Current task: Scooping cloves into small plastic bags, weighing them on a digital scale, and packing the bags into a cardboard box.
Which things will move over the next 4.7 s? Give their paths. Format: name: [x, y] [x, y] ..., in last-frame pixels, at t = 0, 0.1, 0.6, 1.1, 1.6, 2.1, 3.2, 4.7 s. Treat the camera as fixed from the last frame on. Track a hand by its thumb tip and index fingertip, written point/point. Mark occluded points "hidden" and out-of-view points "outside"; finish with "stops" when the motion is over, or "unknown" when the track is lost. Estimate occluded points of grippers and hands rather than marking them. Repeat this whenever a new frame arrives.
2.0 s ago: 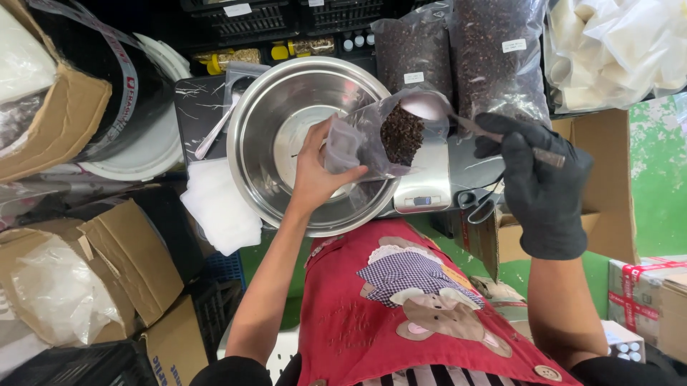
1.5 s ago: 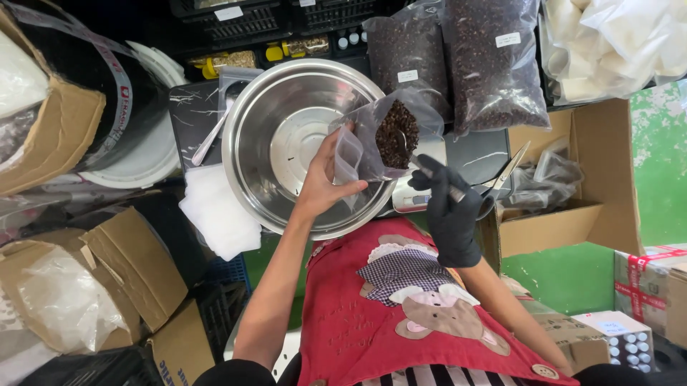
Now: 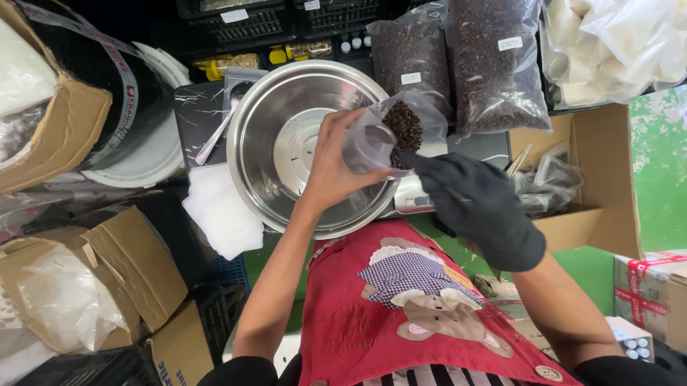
small translucent plastic pouch: [367, 146] [357, 145] [354, 154] [356, 160] [356, 160] [351, 147] [351, 154] [352, 156]
long metal spoon with patterned handle: [421, 168] [461, 150] [429, 161] [434, 163] [436, 156] [467, 136] [451, 129] [454, 151]
left hand: [392, 172]/[363, 109] [380, 172]/[350, 113] [373, 182]/[349, 125] [380, 186]/[350, 135] [381, 186]/[351, 133] [370, 170]/[345, 117] [374, 180]/[350, 126] [375, 181]/[347, 129]
right hand: [422, 171]/[419, 172] [479, 151]/[460, 153] [441, 168]/[434, 159] [456, 159]/[430, 155] [467, 153]/[439, 147] [521, 129]/[490, 127] [451, 141]/[453, 128] [481, 146]/[461, 145]

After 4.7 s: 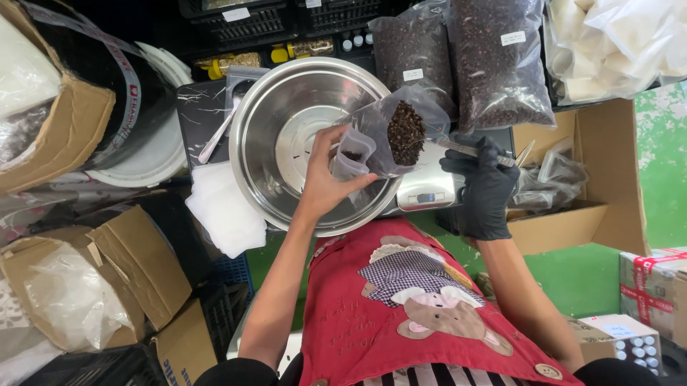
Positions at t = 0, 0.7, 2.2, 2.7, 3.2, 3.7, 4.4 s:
small translucent plastic pouch: [353, 153] [367, 147] [356, 155] [356, 149] [376, 154] [324, 161] [401, 221]
long metal spoon with patterned handle: [456, 148] [467, 137] [457, 147] [484, 143] [428, 178] [450, 175] [531, 159]
left hand: [376, 178]/[348, 127] [386, 181]/[371, 117] [378, 179]/[351, 125] [376, 171]/[351, 118] [396, 184]/[374, 123] [347, 174]/[312, 138] [424, 255]/[408, 190]
right hand: [483, 142]/[463, 142] [483, 109]/[476, 129] [485, 142]/[476, 143] [520, 132]/[509, 140] [444, 174]/[423, 170] [472, 191]/[455, 169] [590, 160]/[544, 157]

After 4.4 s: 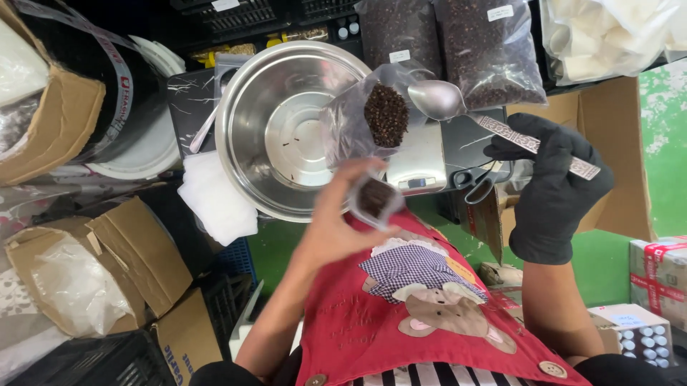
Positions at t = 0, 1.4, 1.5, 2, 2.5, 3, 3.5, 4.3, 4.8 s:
small translucent plastic pouch: [374, 199] [442, 149] [443, 153] [351, 194] [285, 149] [308, 135] [353, 130] [444, 155] [438, 151]
long metal spoon with patterned handle: [502, 131] [539, 120] [522, 121] [427, 123] [419, 137] [437, 130] [439, 129] [606, 145] [599, 116]
left hand: [397, 233]/[380, 167] [458, 178]/[447, 112] [459, 175]/[451, 119] [385, 217]/[329, 144] [318, 163]/[271, 126] [337, 156]/[296, 101] [368, 156]/[347, 100] [462, 178]/[454, 129] [417, 180]/[420, 128]
right hand: [559, 127]/[518, 129] [587, 114]/[551, 114] [554, 125]/[531, 113] [430, 137]/[428, 123] [445, 135]/[429, 131] [470, 129]/[455, 127] [481, 104]/[446, 114] outside/[645, 170] [645, 116]/[632, 126]

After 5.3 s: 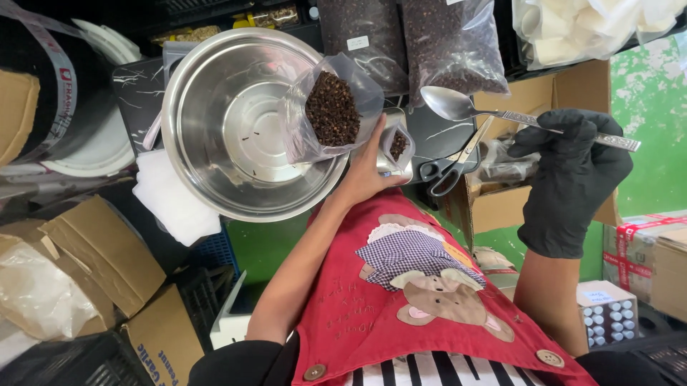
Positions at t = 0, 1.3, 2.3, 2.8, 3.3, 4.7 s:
small translucent plastic pouch: [396, 146] [224, 151] [328, 182] [385, 149] [381, 151] [447, 156]
long metal spoon with patterned handle: [526, 120] [393, 121] [481, 130] [560, 141] [528, 110] [575, 230]
left hand: [407, 179]/[384, 115] [264, 178]/[208, 114] [353, 225]/[337, 138] [394, 177]/[380, 115] [371, 197]/[355, 151] [440, 137]/[463, 129]
right hand: [586, 119]/[545, 124] [423, 117]/[411, 117] [570, 158]/[553, 139] [649, 156]/[596, 164] [620, 116]/[568, 116] [669, 255]/[597, 236]

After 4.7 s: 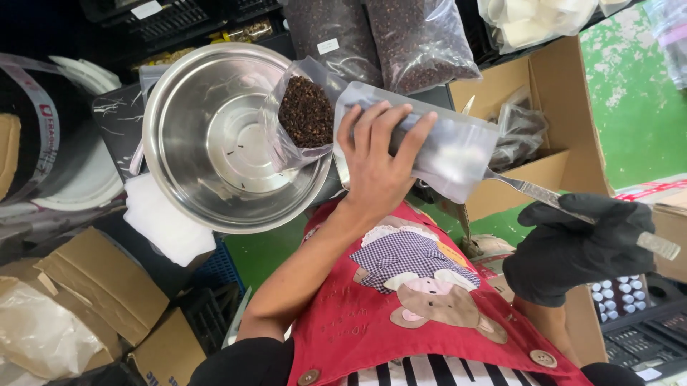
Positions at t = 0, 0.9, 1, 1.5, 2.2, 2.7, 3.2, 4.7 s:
small translucent plastic pouch: [416, 142] [419, 138] [385, 145] [367, 145] [367, 145] [374, 151] [328, 183] [380, 164]
long metal spoon with patterned handle: [550, 198] [558, 185] [512, 171] [376, 104] [438, 101] [463, 118] [484, 201] [460, 101]
left hand: [409, 125]/[429, 114] [412, 157]/[415, 117] [382, 160]/[385, 127] [363, 185]/[344, 143] [376, 179]/[346, 138] [378, 162]/[365, 136] [312, 187]/[305, 166] [381, 176]/[379, 146]
right hand: [639, 210]/[572, 202] [650, 209]/[582, 196] [588, 186]/[533, 182] [378, 112]/[378, 104] [457, 104]/[428, 98] [499, 85]/[472, 99] [593, 197]/[511, 205] [491, 134]/[482, 106]

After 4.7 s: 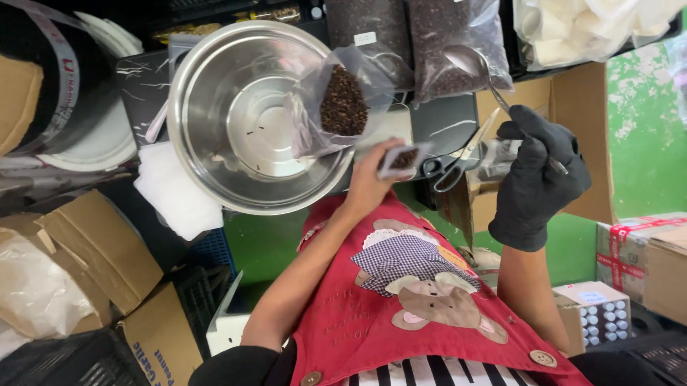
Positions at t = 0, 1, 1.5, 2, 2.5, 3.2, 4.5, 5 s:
small translucent plastic pouch: [401, 161] [394, 143] [394, 143] [394, 146] [286, 191] [264, 139] [291, 132] [384, 143]
long metal spoon with patterned handle: [505, 105] [488, 136] [482, 132] [465, 117] [387, 108] [379, 110] [418, 168] [482, 224]
left hand: [400, 173]/[402, 143] [398, 172]/[372, 133] [411, 161]/[388, 121] [400, 158]/[398, 136] [316, 187]/[294, 159] [273, 147]/[252, 115] [308, 150]/[292, 115] [403, 179]/[405, 165]
right hand: [533, 141]/[523, 113] [481, 126]/[468, 120] [477, 119]/[467, 114] [499, 101]/[472, 105] [419, 91]/[395, 100] [409, 97]/[385, 99] [449, 223]/[420, 187] [518, 297]/[501, 254]

